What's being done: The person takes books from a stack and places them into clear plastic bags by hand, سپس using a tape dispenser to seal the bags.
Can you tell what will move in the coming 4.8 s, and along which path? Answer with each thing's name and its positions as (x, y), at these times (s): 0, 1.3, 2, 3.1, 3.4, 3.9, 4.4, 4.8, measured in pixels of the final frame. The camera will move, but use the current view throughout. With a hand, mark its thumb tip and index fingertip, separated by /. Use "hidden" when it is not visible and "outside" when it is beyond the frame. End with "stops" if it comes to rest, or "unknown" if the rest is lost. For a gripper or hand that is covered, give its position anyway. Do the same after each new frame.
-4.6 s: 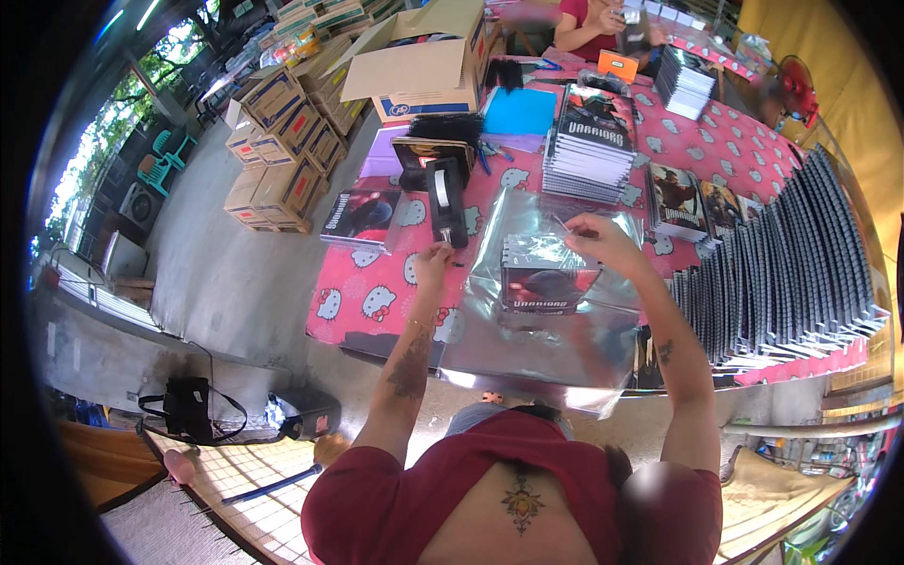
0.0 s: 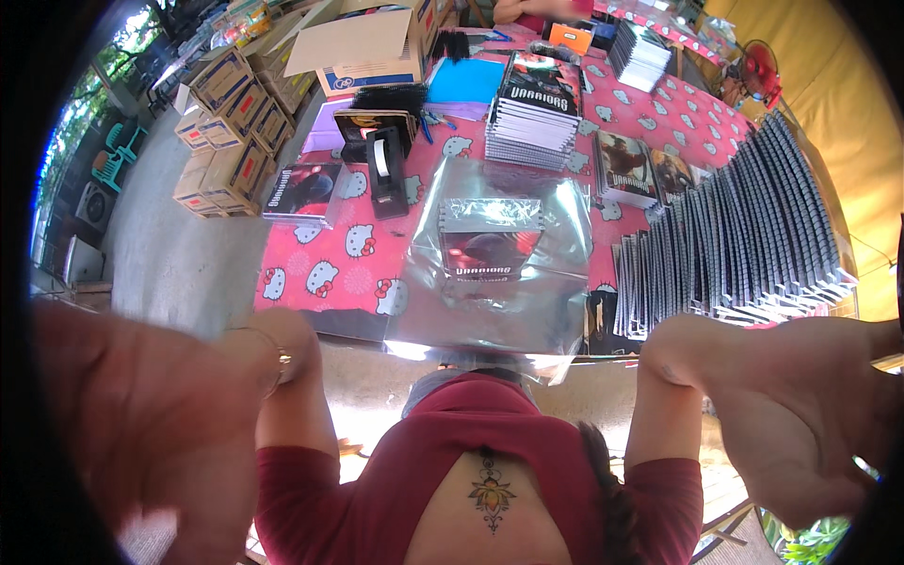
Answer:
plastic-wrapped bundle of Warriors notebooks: (489, 243) (497, 243) (500, 246) (491, 255) (499, 259) stops

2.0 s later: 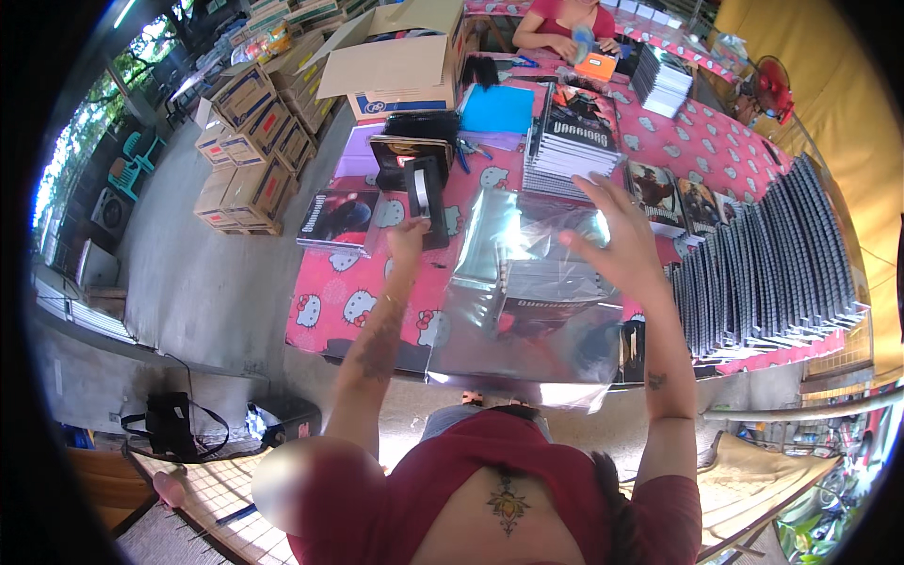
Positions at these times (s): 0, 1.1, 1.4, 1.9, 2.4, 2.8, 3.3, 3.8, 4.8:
plastic-wrapped bundle of Warriors notebooks: (554, 287) (544, 296) (551, 299) (546, 297) (556, 300) (547, 298) (542, 303) (543, 290) (546, 283)
left hand: (423, 226)/(425, 226) (502, 246)/(512, 240) (515, 248)/(523, 245) (564, 270)/(577, 242) (526, 250)/(531, 226) (524, 271)/(530, 253) (521, 303)/(532, 278) (540, 254)/(536, 251) (520, 248)/(511, 239)
right hand: (572, 233)/(577, 194) (526, 292)/(535, 261) (617, 286)/(636, 241) (554, 330)/(547, 294) (555, 230)/(557, 207) (571, 272)/(553, 224) (559, 302)/(558, 281) (559, 273)/(556, 249) (561, 269)/(558, 247)

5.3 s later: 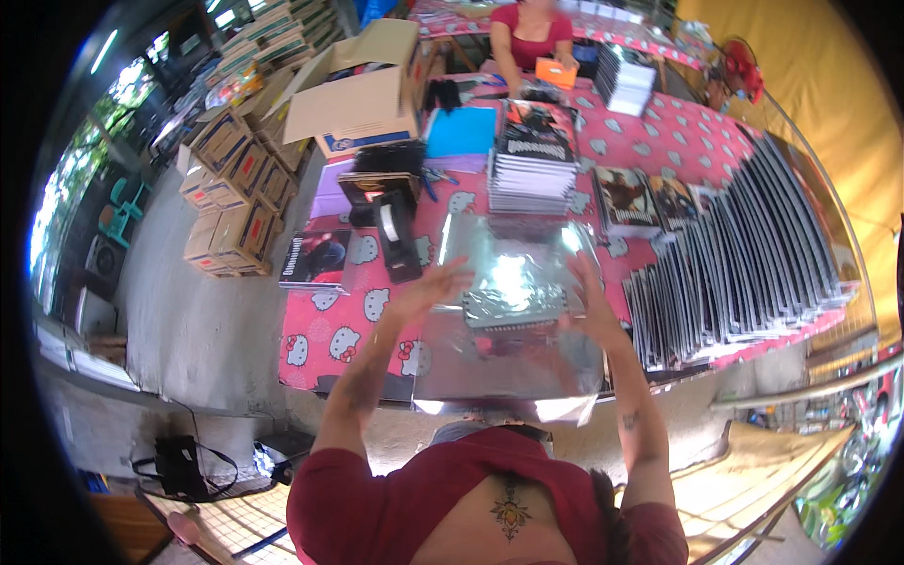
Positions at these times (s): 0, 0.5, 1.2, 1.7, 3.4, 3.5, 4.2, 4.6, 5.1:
plastic-wrapped bundle of Warriors notebooks: (516, 299) (340, 246) (316, 246) stops
bundle of spiral Warriors notebooks: hidden hidden hidden (809, 217) (537, 340) (538, 339) (525, 327) (526, 348) (546, 327)
single spiral notebook with orange and black cover: hidden hidden hidden hidden (795, 228) (795, 228) (843, 275) (539, 365) hidden
left hand: (475, 294)/(481, 267) (321, 279)/(304, 267) (276, 236)/(269, 262) (773, 264)/(821, 212) (488, 347)/(487, 316) (489, 347)/(488, 316) (507, 345)/(506, 314) (517, 350)/(517, 317) (514, 343)/(513, 314)
right hand: (548, 307)/(562, 262) (524, 303)/(532, 258) (713, 389)/(729, 358) (820, 292)/(833, 261) (559, 375)/(611, 333) (571, 374)/(631, 336) (881, 345)/(892, 350) (531, 358)/(539, 345) (546, 364)/(618, 317)

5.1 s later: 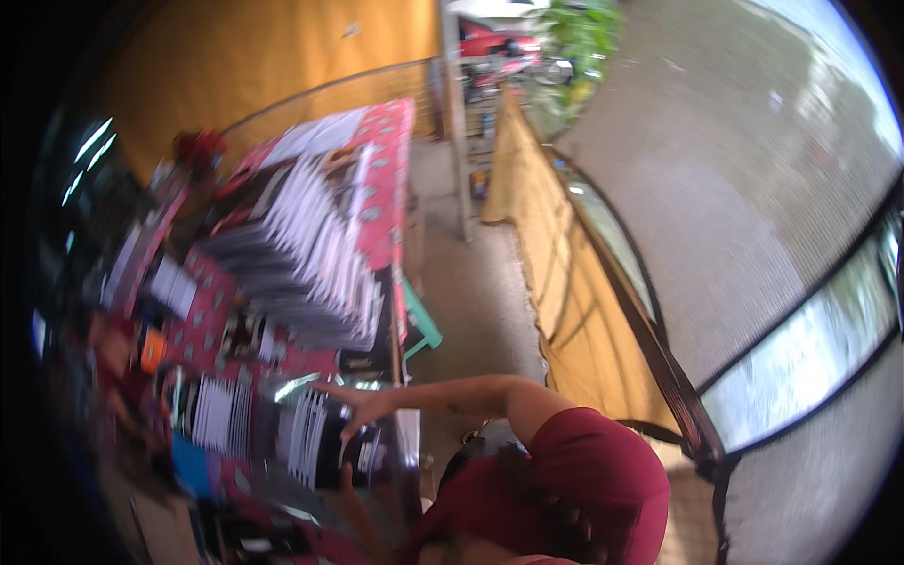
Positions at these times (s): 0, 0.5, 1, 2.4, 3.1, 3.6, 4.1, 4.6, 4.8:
clear plastic wrapping sheet: (336, 452) (336, 452) (336, 452) (336, 452) (325, 460) (318, 457) stops
left hand: (345, 465)/(324, 464) (348, 463)/(314, 467) (348, 422)/(288, 423) (311, 479)/(319, 499) (387, 510)/(376, 511) (308, 522)/(318, 522) (273, 450)/(271, 450) (283, 444)/(270, 442) (291, 444)/(279, 441)
right hand: (348, 444)/(310, 378) (336, 448)/(301, 409) (342, 446)/(310, 419) (328, 419)/(325, 413) (385, 423)/(374, 422) (357, 475)/(327, 467) stops

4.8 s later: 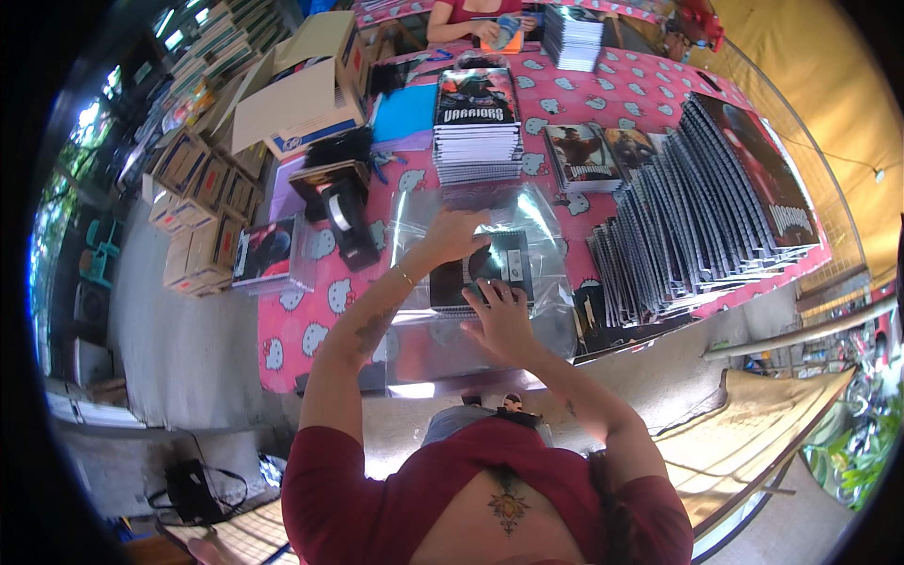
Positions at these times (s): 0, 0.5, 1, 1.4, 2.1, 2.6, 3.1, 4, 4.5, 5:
bundle of spiral Warriors notebooks: (480, 271) (477, 271) (475, 271) (483, 270) (483, 271) (489, 273) (487, 274) (481, 276) (462, 267) (460, 274)
clear plastic wrapping sheet: (480, 274) (478, 273) (478, 273) (481, 274) (482, 273) (480, 274) (478, 276) (484, 277) (461, 268) (445, 271)
left hand: (486, 241)/(485, 224) (488, 283)/(489, 279) (491, 288)/(492, 275) (494, 286)/(493, 271) (490, 293)/(492, 280) (385, 273)/(376, 262) (359, 273)/(363, 275) (483, 307)/(467, 291) (414, 282)/(409, 252) (369, 206)/(374, 193)
right hand: (467, 325)/(469, 292) (469, 324)/(472, 292) (447, 250)/(452, 218) (466, 244)/(466, 216) (492, 324)/(502, 285) (501, 324)/(505, 284) (501, 325)/(505, 288) (495, 289)/(497, 278) (526, 216)/(507, 228) (474, 211)/(464, 192)

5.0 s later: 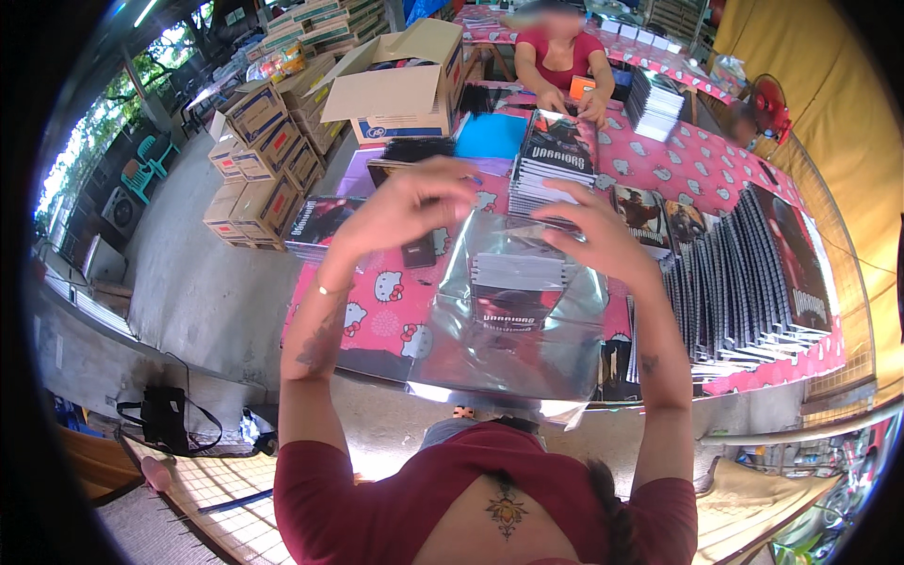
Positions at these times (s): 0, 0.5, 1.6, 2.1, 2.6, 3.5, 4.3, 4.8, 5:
left hand: (460, 209)/(467, 199) (413, 238)/(412, 245) (483, 245)/(493, 240) (511, 256)/(520, 256) (518, 286)/(520, 223) (515, 224)/(511, 219) (512, 214)/(510, 207) (502, 256)/(510, 241) (504, 258)/(513, 246)
right hand: (548, 240)/(543, 222) (474, 264)/(487, 246) (509, 246)/(512, 233) (532, 325)/(526, 285) (546, 266)/(540, 237) (530, 229)/(530, 232) (517, 233)/(518, 225) (511, 242)/(510, 220) (526, 253)/(518, 232)

